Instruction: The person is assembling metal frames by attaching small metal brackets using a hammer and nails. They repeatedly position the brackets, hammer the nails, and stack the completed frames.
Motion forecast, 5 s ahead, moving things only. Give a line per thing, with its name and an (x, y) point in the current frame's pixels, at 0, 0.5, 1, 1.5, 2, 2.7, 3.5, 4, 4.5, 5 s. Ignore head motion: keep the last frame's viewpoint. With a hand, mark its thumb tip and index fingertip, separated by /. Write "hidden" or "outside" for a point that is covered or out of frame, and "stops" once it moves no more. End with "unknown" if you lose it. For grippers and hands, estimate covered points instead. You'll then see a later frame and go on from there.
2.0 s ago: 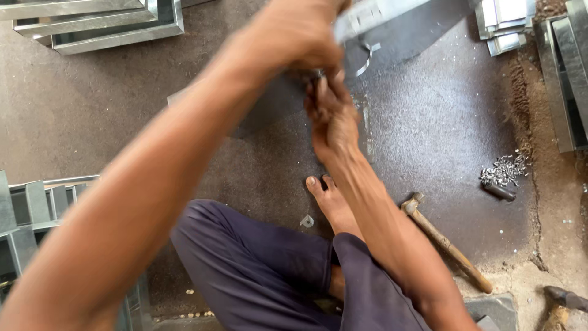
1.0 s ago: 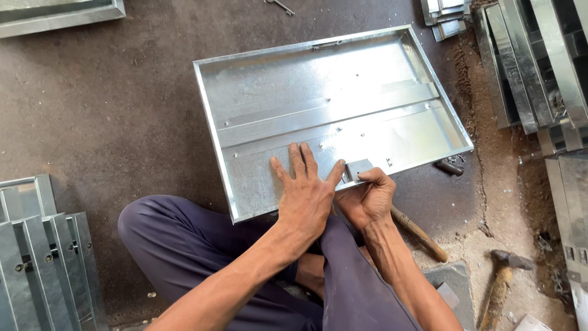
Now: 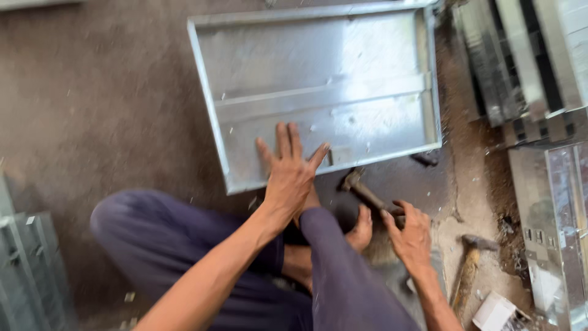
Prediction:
shallow galvanized metal tray frame: (320, 96) (317, 91) (325, 92) (319, 106) (284, 78) (267, 79) stops
wooden-handled ball-peen hammer: (375, 200) (360, 192) (345, 162) (481, 209) (398, 224) (383, 213) stops
small rounded metal bracket: (254, 203) (254, 203) (254, 203) (254, 203) (254, 203) (267, 181) (267, 161) (278, 174) stops
left hand: (302, 168)/(326, 144) (303, 169)/(324, 148) (305, 166)/(324, 145) (304, 169)/(324, 147) (266, 146)/(296, 112) (259, 188)/(263, 173) (271, 168)/(272, 163) (281, 178)/(283, 178) (282, 179)/(281, 178) (291, 187)/(287, 172)
right hand: (378, 210)/(393, 199) (373, 230)/(369, 217) (362, 185)/(364, 197) (384, 194)/(377, 202) (410, 243)/(414, 249) (434, 130)/(438, 128) (433, 133)/(436, 137) (304, 174)/(304, 167) (295, 181)/(294, 173) (296, 173)/(302, 168)

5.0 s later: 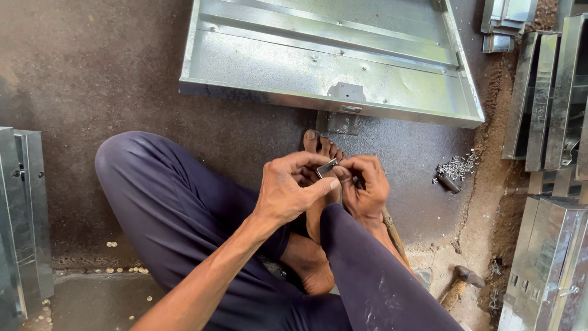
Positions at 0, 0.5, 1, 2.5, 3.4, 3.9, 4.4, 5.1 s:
shallow galvanized metal tray frame: (329, 44) (329, 44) (329, 44) (329, 44) (306, 11) (302, 19) (307, 28) (311, 44)
small rounded metal bracket: (327, 169) (327, 174) (323, 154) hidden hidden hidden hidden hidden
left hand: (333, 181)/(330, 162) (332, 187)/(332, 167) (320, 160)/(314, 149) (335, 131)/(346, 117) (280, 112)/(278, 97) (275, 125)/(275, 119) (276, 118)/(279, 116) (284, 119)/(288, 115)
right hand: (336, 165)/(345, 162) (331, 174)/(333, 169) (363, 166)/(358, 156) (375, 142)/(381, 136) (443, 105)/(419, 103) (415, 139)/(426, 124) (401, 171)/(414, 157) (339, 160)/(344, 155)

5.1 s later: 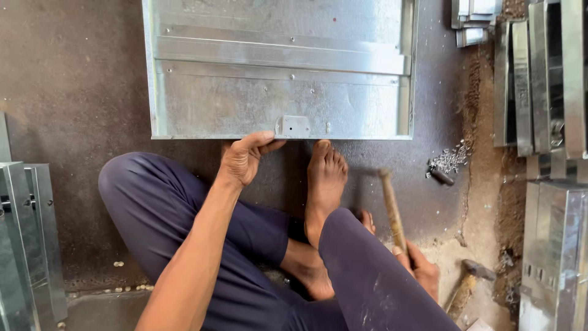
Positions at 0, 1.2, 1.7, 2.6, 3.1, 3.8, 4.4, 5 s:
shallow galvanized metal tray frame: (281, 55) (282, 54) (293, 59) (414, 97) outside outside stops
wooden-handled ball-peen hammer: (394, 219) (492, 209) (389, 166) (391, 183) (392, 191) stops
small metal key: outside outside outside outside outside outside (377, 193) hidden
left hand: (265, 129)/(269, 125) (261, 124)/(267, 118) (267, 127)/(264, 106) (331, 184)/(344, 165) (499, 283)/(512, 256) outside (446, 220)/(468, 202) (341, 165)/(346, 154)
right hand: (327, 160)/(332, 155) (367, 184)/(363, 184) (368, 188)/(367, 191) (417, 235)/(432, 221) outside (324, 179)/(320, 172) (513, 211)/(485, 207) (583, 267)/outside

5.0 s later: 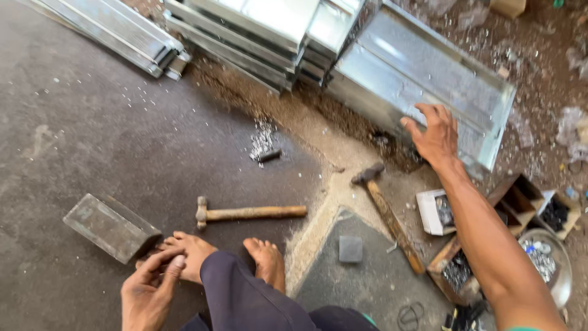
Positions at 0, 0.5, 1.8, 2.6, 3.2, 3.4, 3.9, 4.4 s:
shallow galvanized metal tray frame: (262, 13) (262, 13) (173, 33) (19, 238) (50, 198) outside outside outside
left hand: (179, 263)/(178, 251) (146, 268)/(145, 260) (119, 240)/(111, 208) outside outside (59, 319)/(43, 307) outside outside
right hand: (408, 122)/(417, 111) (376, 102)/(377, 93) (172, 120)/(188, 113) outside/(39, 107) (123, 165)/(126, 158) (121, 257)/(130, 268) outside (75, 270)/(63, 270)

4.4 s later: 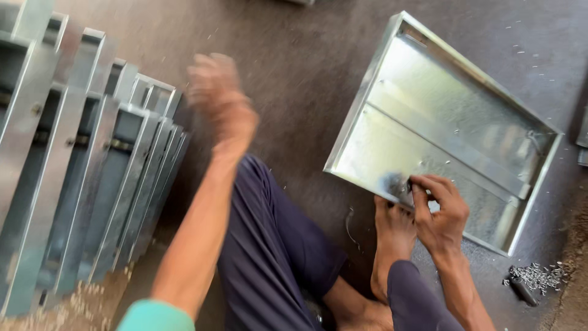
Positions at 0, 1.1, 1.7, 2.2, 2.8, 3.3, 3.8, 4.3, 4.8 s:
shallow galvanized metal tray frame: (446, 143) (462, 135) (462, 135) (462, 135) (462, 135) (462, 135) (449, 136) (522, 71) (504, 79)
curved metal handle: (350, 226) (350, 226) (384, 165) (369, 221) (411, 234) (423, 249) (404, 210) (476, 91) (479, 98)
small square metal plate: hidden (439, 207) (372, 178) (346, 245) stops
left hand: (250, 110)/(235, 78) (365, 242)/(378, 242) (392, 172)/(395, 165) (372, 229)/(369, 222) (411, 249)/(411, 240) (424, 241)/(425, 230) (395, 173)/(407, 167) (459, 79)/(565, 9) (464, 57)/(576, 28)
right hand: (416, 186)/(413, 176) (500, 258)/(482, 229) (494, 245)/(492, 232) (558, 278)/(564, 279) (424, 235)/(426, 227) (435, 247)/(437, 233) (446, 233)/(449, 226) (515, 95)/(524, 92) (504, 102)/(512, 100)

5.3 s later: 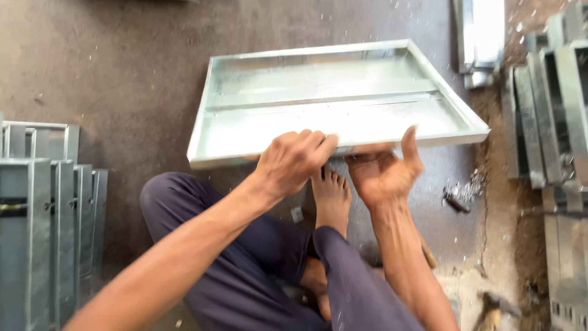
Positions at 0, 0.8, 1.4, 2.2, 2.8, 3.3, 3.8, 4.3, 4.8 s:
shallow galvanized metal tray frame: (326, 101) (306, 120) (312, 97) (316, 105) (451, 64) (346, 35) (360, 24) (350, 26) (350, 33)
wooden-handled ball-peen hammer: (427, 254) (427, 254) (371, 161) (372, 191) (435, 232) stops
curved metal handle: hidden hidden hidden hidden (400, 92) (376, 34) (382, 40) (377, 39) (378, 47)
left hand: (311, 152)/(328, 139) (295, 181)/(342, 166) (301, 165)/(342, 153) (303, 168)/(344, 155) (368, 88)/(411, 53) (366, 37)/outside (366, 33)/outside (355, 13)/outside (358, 34)/outside
right hand: (400, 135)/(372, 126) (399, 230)/(417, 217) (378, 202)/(371, 211) (382, 227)/(379, 221) (469, 189)/(474, 185) (466, 176)/(464, 177) (343, 53)/(332, 52) (340, 83)/(340, 71) (359, 91)/(347, 92)

